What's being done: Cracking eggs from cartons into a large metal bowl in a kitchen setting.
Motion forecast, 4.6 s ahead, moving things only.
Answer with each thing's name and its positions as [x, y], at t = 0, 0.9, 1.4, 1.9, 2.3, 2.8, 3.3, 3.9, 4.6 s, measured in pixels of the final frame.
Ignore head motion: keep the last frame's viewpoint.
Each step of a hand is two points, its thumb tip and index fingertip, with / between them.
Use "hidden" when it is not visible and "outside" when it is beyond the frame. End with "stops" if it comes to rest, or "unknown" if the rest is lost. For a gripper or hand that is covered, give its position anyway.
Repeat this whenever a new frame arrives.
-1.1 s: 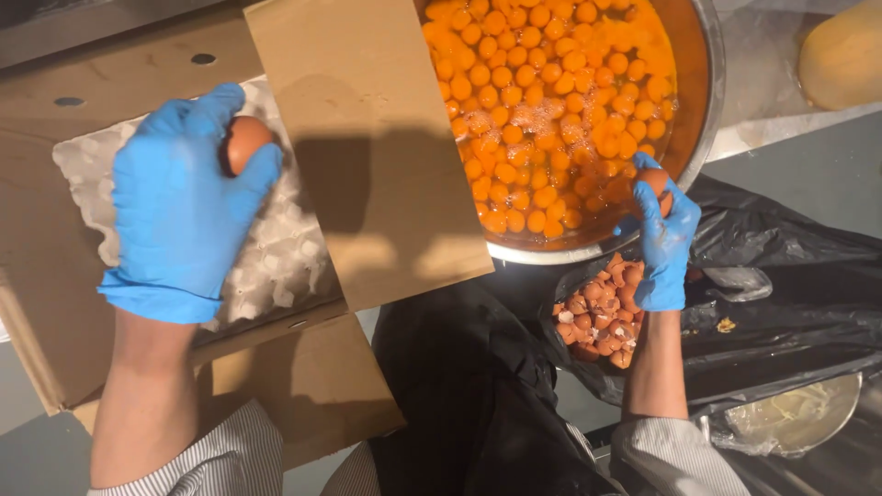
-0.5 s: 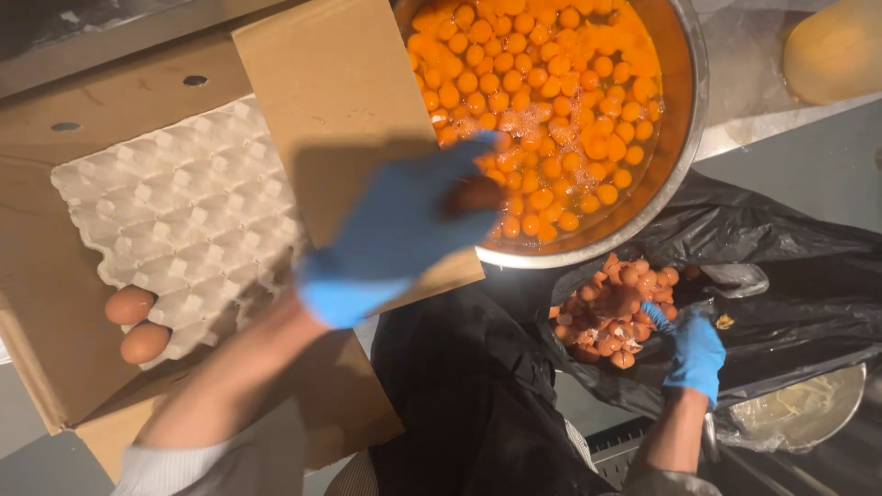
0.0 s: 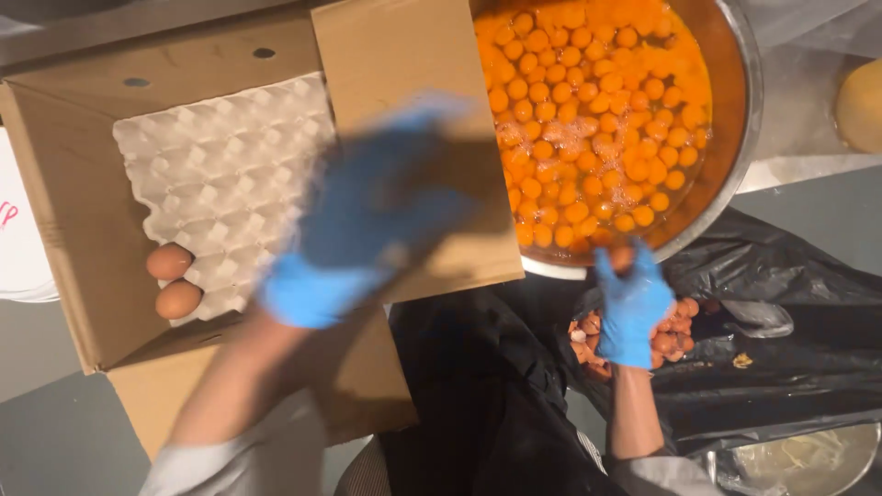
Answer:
brown egg: [170, 262] [444, 195] [613, 256] [698, 238] hidden hidden hidden hidden hidden
brown egg: [178, 299] [178, 299] hidden hidden hidden [598, 238] [598, 177] [644, 172] hidden
grey pulp egg tray: [237, 196] [237, 196] [237, 196] [237, 196] [237, 196] [237, 196] [258, 196] [229, 187] [196, 224]
left hand: [455, 213]/[440, 115] [456, 244]/[441, 168] [293, 216]/[259, 163] [197, 287]/[186, 257] [595, 314]/[598, 211] [280, 275]/[260, 214] [364, 227]/[362, 211] [310, 207]/[315, 196] [256, 266]/[265, 216]
right hand: [610, 246]/[643, 235] [667, 286]/[740, 263] [598, 249]/[634, 231] [661, 231]/[711, 208] [546, 313]/[619, 248] [597, 229]/[618, 219] [634, 177]/[673, 143] [679, 149]/[653, 137] [686, 283]/[712, 274]

